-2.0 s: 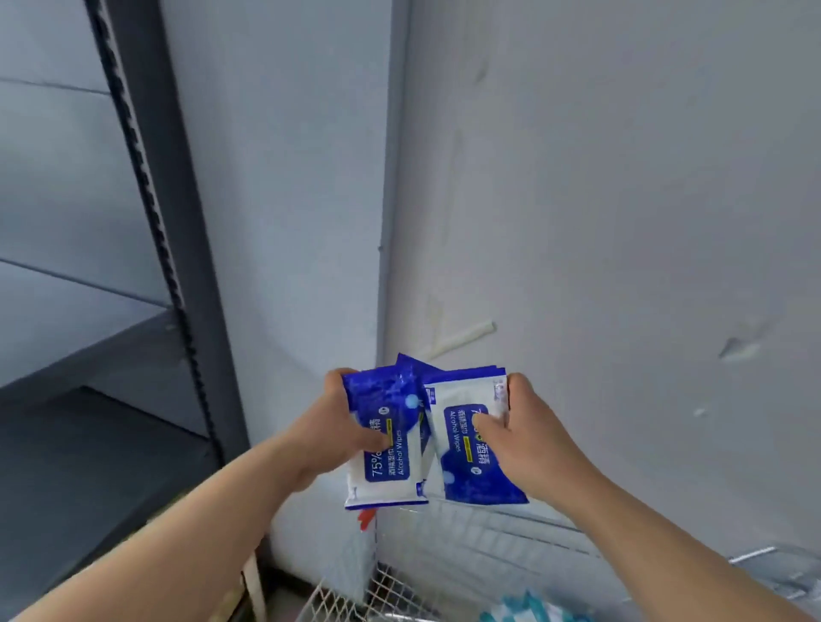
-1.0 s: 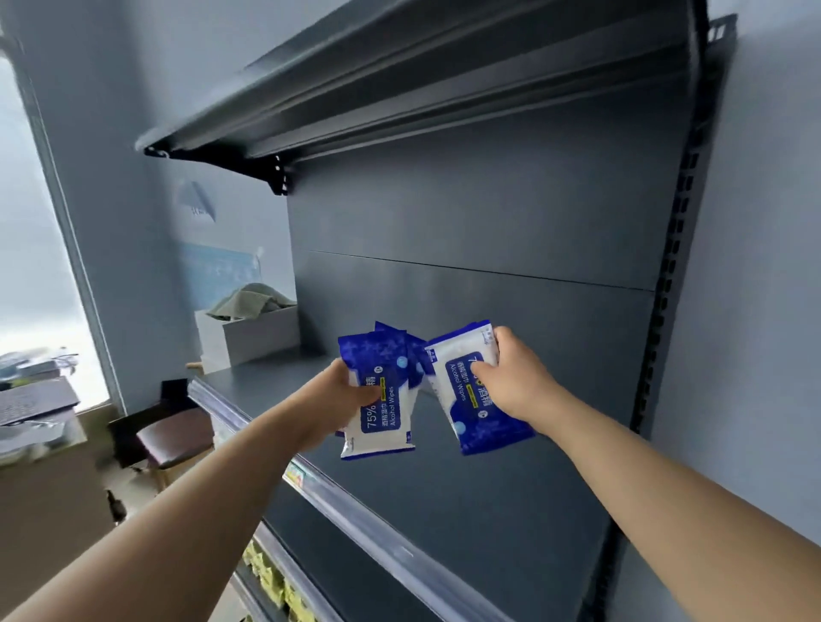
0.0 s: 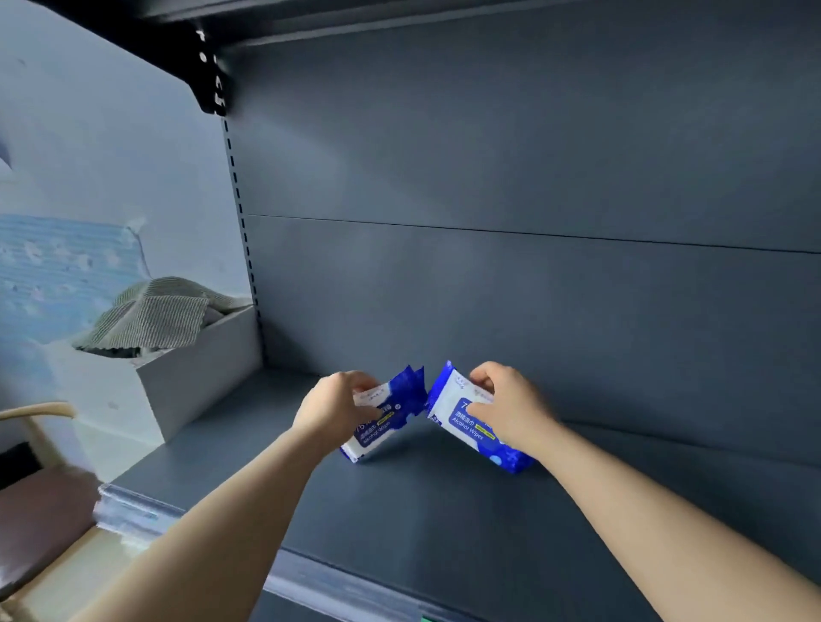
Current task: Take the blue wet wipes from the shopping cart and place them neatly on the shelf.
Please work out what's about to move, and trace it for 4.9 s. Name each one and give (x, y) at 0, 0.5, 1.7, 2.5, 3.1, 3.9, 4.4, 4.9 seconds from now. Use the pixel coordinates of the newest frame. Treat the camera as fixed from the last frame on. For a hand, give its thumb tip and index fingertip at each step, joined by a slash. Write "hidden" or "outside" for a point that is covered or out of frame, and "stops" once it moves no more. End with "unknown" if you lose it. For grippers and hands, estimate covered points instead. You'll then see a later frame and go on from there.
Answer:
blue wet wipe packs: (384, 414) (372, 396) (353, 356) (339, 334) stops
blue wet wipe pack: (477, 421) (450, 419) (434, 406) (447, 390) (439, 389) (387, 384) (386, 388) (379, 393)
blue wet wipe pack: hidden (409, 414) (395, 394) (378, 389) (372, 368) (357, 364) (390, 361) (386, 364)
left hand: (376, 415)/(379, 390) (359, 409)/(359, 371) (364, 367)/(346, 360) (351, 385)/(358, 375) (361, 399)/(367, 385) (362, 372)/(354, 359) (363, 382)/(351, 373) (356, 385)/(348, 353)
right hand: (476, 405)/(470, 386) (451, 410)/(441, 402) (434, 399)/(430, 388) (459, 380)/(452, 380) (446, 386)/(437, 372) (391, 376)/(389, 363) (415, 402)/(430, 390) (412, 404)/(435, 388)

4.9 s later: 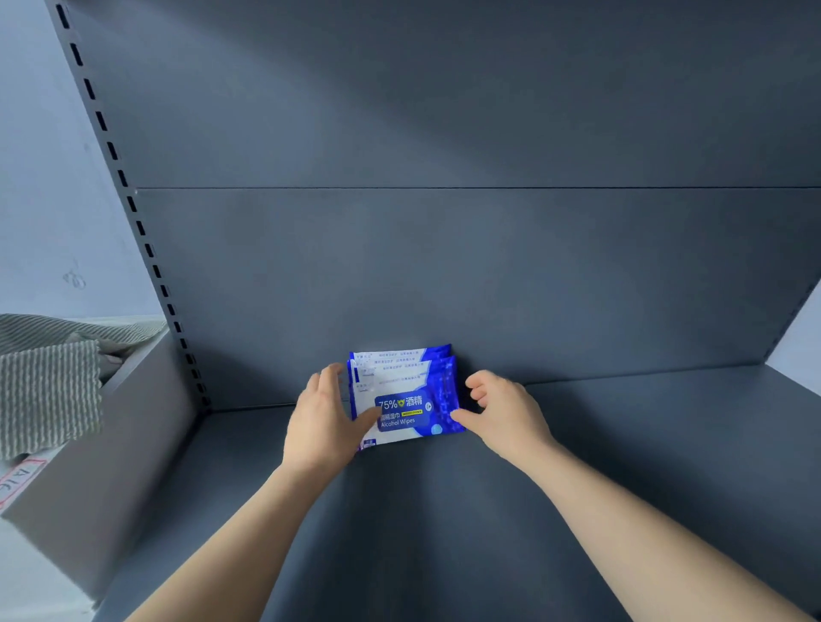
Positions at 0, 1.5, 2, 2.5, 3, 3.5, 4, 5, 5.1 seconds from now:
left hand: (375, 408)/(345, 369) outside outside outside outside outside outside outside outside
right hand: (453, 411)/(466, 383) outside outside outside outside outside outside outside outside

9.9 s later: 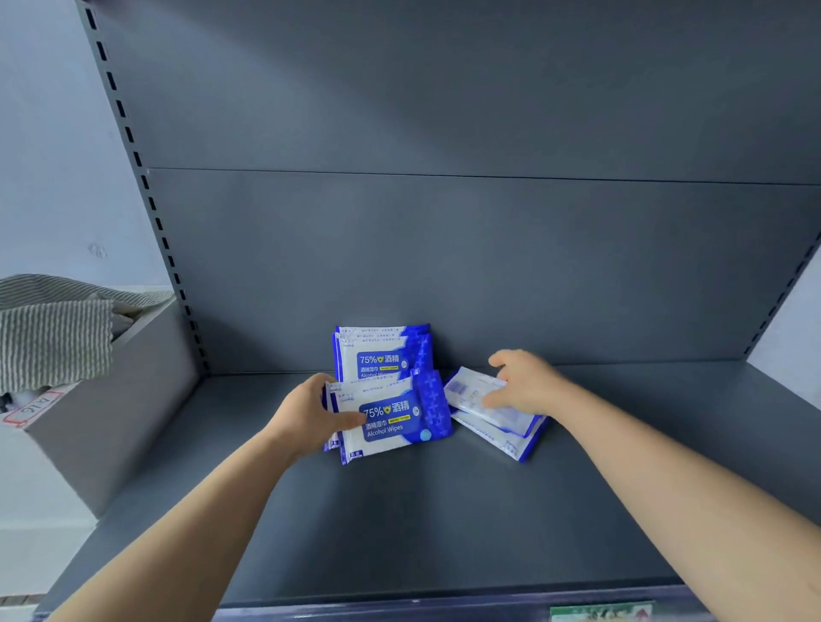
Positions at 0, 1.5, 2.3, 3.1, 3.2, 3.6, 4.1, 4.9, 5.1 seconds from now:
blue wet wipe pack: (390, 415) (380, 380) hidden hidden hidden hidden hidden hidden hidden
blue wet wipe pack: (493, 400) (445, 353) (386, 375) (370, 389) (358, 392) hidden hidden hidden hidden
blue wet wipe pack: (502, 437) (502, 437) (502, 437) (436, 367) (415, 374) (379, 384) (379, 393) stops
left hand: (366, 419)/(343, 399) (359, 372)/(328, 361) (363, 389)/(324, 351) (357, 378)/(345, 389) (370, 381)/(347, 387) (358, 396)/(322, 356) (362, 390)/(357, 360) (367, 408)/(346, 358) (368, 407)/(337, 355)
right hand: (484, 402)/(492, 362) (471, 361)/(448, 351) (408, 386)/(425, 385) (452, 388)/(469, 357) (433, 393)/(441, 379) (408, 394)/(428, 367) (399, 389)/(413, 351) (398, 400)/(426, 341) (400, 399)/(429, 343)

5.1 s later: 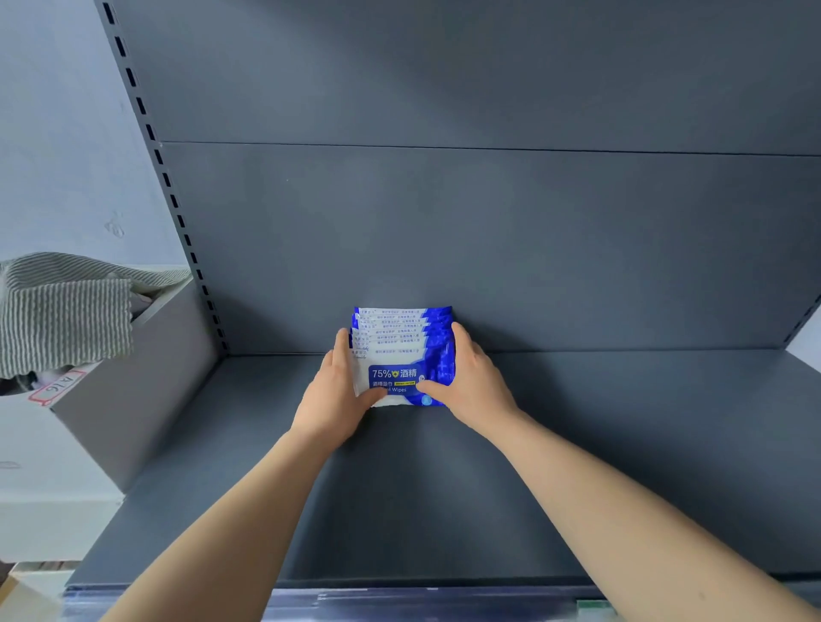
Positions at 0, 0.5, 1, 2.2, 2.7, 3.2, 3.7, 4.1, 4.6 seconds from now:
blue wet wipe pack: (402, 378) (412, 395) stops
left hand: (387, 391)/(355, 338) (404, 377)/(396, 355) (806, 495)/(803, 461) outside outside outside outside outside outside
right hand: (420, 384)/(450, 326) (477, 379)/(491, 350) outside outside outside outside outside outside outside

